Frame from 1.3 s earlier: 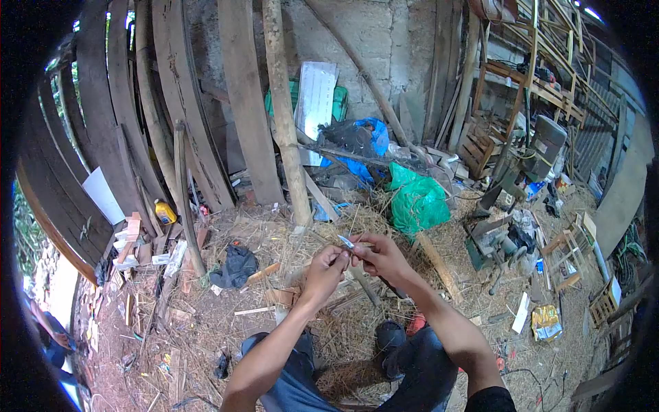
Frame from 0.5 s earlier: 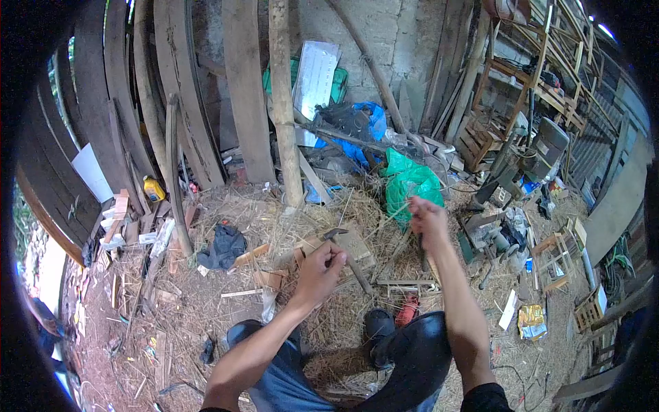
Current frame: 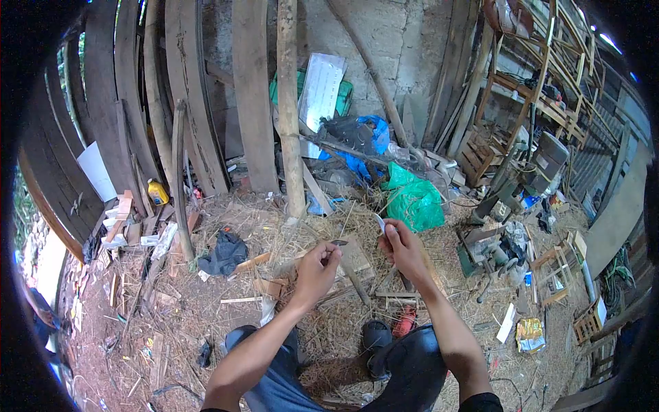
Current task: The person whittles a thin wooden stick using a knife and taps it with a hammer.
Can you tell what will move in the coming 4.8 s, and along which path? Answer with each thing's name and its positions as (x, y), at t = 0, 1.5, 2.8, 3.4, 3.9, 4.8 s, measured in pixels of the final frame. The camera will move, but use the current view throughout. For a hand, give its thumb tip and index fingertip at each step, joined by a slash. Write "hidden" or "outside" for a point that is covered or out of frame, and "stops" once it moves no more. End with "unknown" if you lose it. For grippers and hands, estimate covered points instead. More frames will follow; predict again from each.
knife with dark handle: (392, 247) (424, 255) (378, 268) (386, 266) (435, 247) (391, 264)
thin wooden stick: (324, 239) (337, 267) (353, 267) (355, 266) (333, 268) (334, 253)
left hand: (338, 253)/(337, 254) (346, 266)/(345, 267) (347, 262)/(343, 260) (349, 260)/(347, 261) (336, 267)/(335, 267) (345, 263)/(341, 261)
right hand: (390, 225)/(382, 230) (428, 217)/(421, 219) (367, 241)/(362, 246) (372, 235)/(372, 245) (442, 210)/(436, 213) (383, 230)/(379, 236)

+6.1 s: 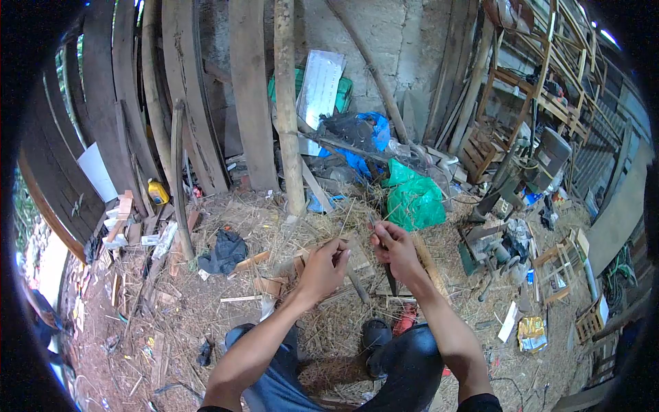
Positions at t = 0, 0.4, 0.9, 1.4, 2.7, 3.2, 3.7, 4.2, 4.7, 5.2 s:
knife with dark handle: (384, 257) (428, 251) (369, 270) (374, 264) (395, 265) (412, 250) (361, 260) (397, 249) (403, 248) (370, 262)
thin wooden stick: (343, 236) (336, 270) (346, 262) (349, 262) (359, 259) (324, 244) (329, 237) (277, 224) (330, 244) (345, 250)
left hand: (350, 252)/(345, 250) (334, 263)/(336, 269) (347, 255)/(349, 261) (348, 259)/(348, 263) (351, 262)/(346, 260) (327, 247)/(331, 249) (332, 234)/(332, 232) (277, 219)/(278, 218) (333, 249)/(334, 245) (347, 251)/(349, 252)
right hand: (380, 226)/(370, 228) (430, 219)/(422, 222) (359, 249)/(355, 256) (362, 244)/(361, 252) (383, 234)/(381, 245) (405, 230)/(402, 235) (344, 254)/(345, 255) (387, 241)/(392, 237) (398, 226)/(397, 214) (360, 245)/(354, 238)

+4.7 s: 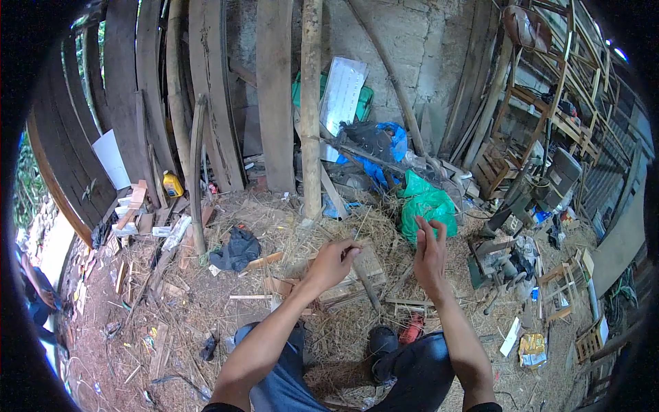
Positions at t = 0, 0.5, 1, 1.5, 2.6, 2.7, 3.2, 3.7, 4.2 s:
knife with dark handle: (422, 255) (391, 267) (399, 265) (411, 270) (402, 270) (403, 268) (392, 275) (418, 262) (414, 266)
thin wooden stick: (353, 247) (368, 254) (376, 267) (381, 270) (382, 270) (383, 269) (374, 271) (368, 274) (359, 258)
left hand: (356, 252)/(357, 249) (370, 255)/(371, 256) (375, 259)/(378, 265) (375, 261)/(376, 269) (377, 261)/(379, 269) (379, 259)/(380, 266) (371, 265)/(370, 269) (368, 271)/(366, 273) (362, 258)/(363, 262)
right hand: (419, 234)/(419, 223) (383, 250)/(377, 243) (389, 250)/(387, 253) (404, 238)/(399, 243) (391, 249)/(390, 255) (394, 245)/(391, 249) (382, 256)/(378, 259) (412, 238)/(410, 246) (407, 241)/(401, 240)

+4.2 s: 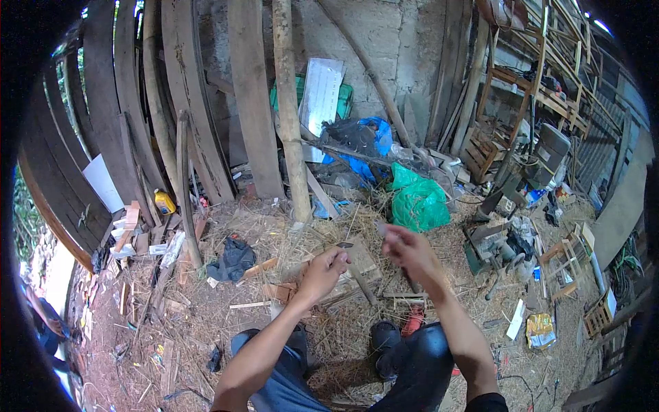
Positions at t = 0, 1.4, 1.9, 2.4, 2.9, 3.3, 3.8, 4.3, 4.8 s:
knife with dark handle: (399, 260) (401, 253) (411, 255) (410, 260) (388, 263) (382, 258) (346, 263) (349, 269) (350, 280)
thin wooden stick: (343, 256) (359, 264) (348, 270) (343, 263) (358, 255) (320, 229) (271, 220) (319, 260) (325, 262)
left hand: (345, 257)/(348, 261) (359, 260)/(358, 265) (345, 266)/(347, 270) (347, 262)/(345, 262) (361, 260)/(362, 256) (327, 230)/(328, 233) (283, 227)/(283, 227) (318, 257)/(317, 257) (312, 262)/(311, 260)
right hand: (389, 235)/(383, 234) (391, 230)/(389, 237) (401, 223)/(397, 229) (412, 221)/(404, 226) (373, 244)/(372, 249) (372, 245)/(373, 247) (330, 259)/(332, 263) (344, 268)/(351, 268) (340, 276)/(349, 280)

